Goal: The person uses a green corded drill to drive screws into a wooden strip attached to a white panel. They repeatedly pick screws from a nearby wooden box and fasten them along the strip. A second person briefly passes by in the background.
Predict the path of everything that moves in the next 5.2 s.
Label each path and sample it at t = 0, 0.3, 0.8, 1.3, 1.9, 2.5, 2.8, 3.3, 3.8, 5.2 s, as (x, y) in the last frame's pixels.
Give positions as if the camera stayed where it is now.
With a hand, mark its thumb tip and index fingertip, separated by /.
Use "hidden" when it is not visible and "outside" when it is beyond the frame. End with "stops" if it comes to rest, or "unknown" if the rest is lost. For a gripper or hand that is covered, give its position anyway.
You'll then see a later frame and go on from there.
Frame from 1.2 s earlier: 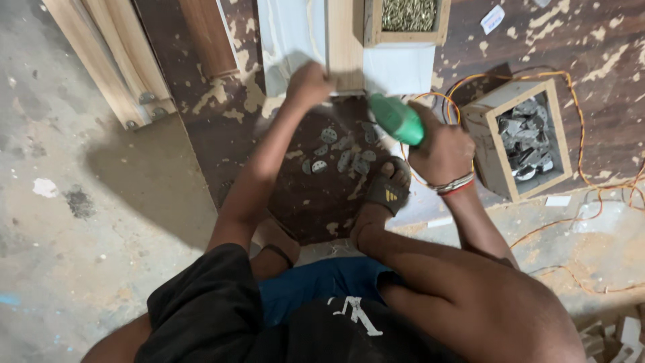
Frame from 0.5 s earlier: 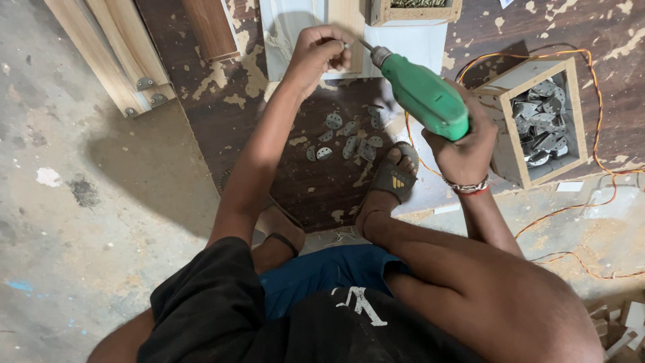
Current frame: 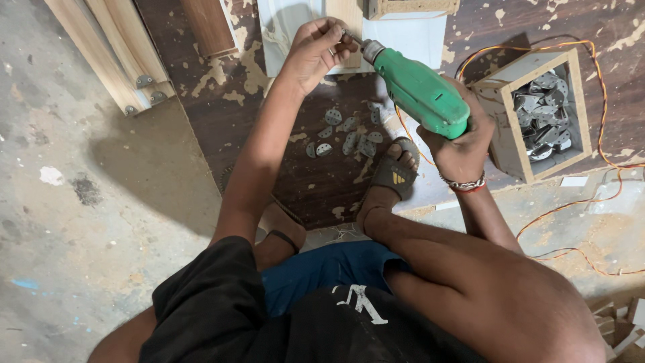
green corded drill: (421, 91) (419, 94) (440, 87) (444, 88) (450, 89) (443, 91) (433, 90) (424, 101) (418, 102) (405, 95)
half-round metal bracket: hidden hidden hidden hidden (313, 36) (352, 58) stops
small screw: (343, 32) (346, 32) hidden hidden hidden hidden (359, 34) (360, 55) (356, 66) hidden
left hand: (338, 30)/(341, 30) (341, 28)/(344, 30) (321, 40)/(310, 69) (375, 94)/(369, 96) (327, 57)/(324, 44) (346, 67)/(342, 62) (345, 71)/(340, 68) (346, 73)/(341, 71) (350, 77)/(344, 70) (354, 75)/(350, 71)
right hand: (420, 126)/(438, 81) (420, 125)/(437, 83) (431, 126)/(457, 82) (436, 127)/(458, 82) (441, 130)/(463, 85) (437, 130)/(459, 86) (433, 128)/(451, 82) (438, 126)/(446, 84) (437, 127)/(437, 83) (427, 121)/(424, 79)

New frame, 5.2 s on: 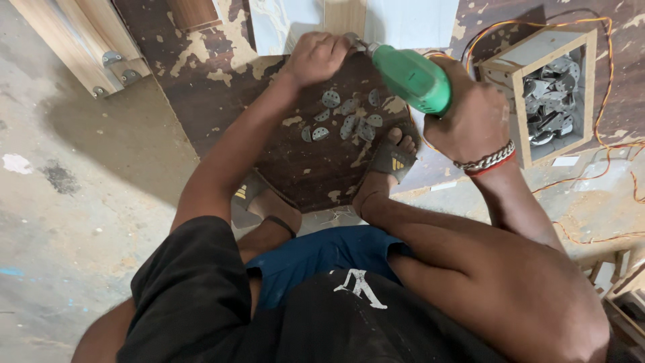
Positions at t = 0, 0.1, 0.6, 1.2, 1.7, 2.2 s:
green corded drill: (410, 78) (405, 77) (392, 80) (400, 67) (417, 63) (420, 73)
left hand: (351, 44)/(347, 39) (351, 49)/(346, 41) (351, 60)/(349, 57) (353, 48)/(348, 40) outside (327, 9)/outside
right hand: (432, 106)/(432, 61) (425, 109)/(429, 60) (405, 126)/(415, 59) (425, 91)/(418, 41) (421, 87)/(445, 51) (425, 97)/(451, 58)

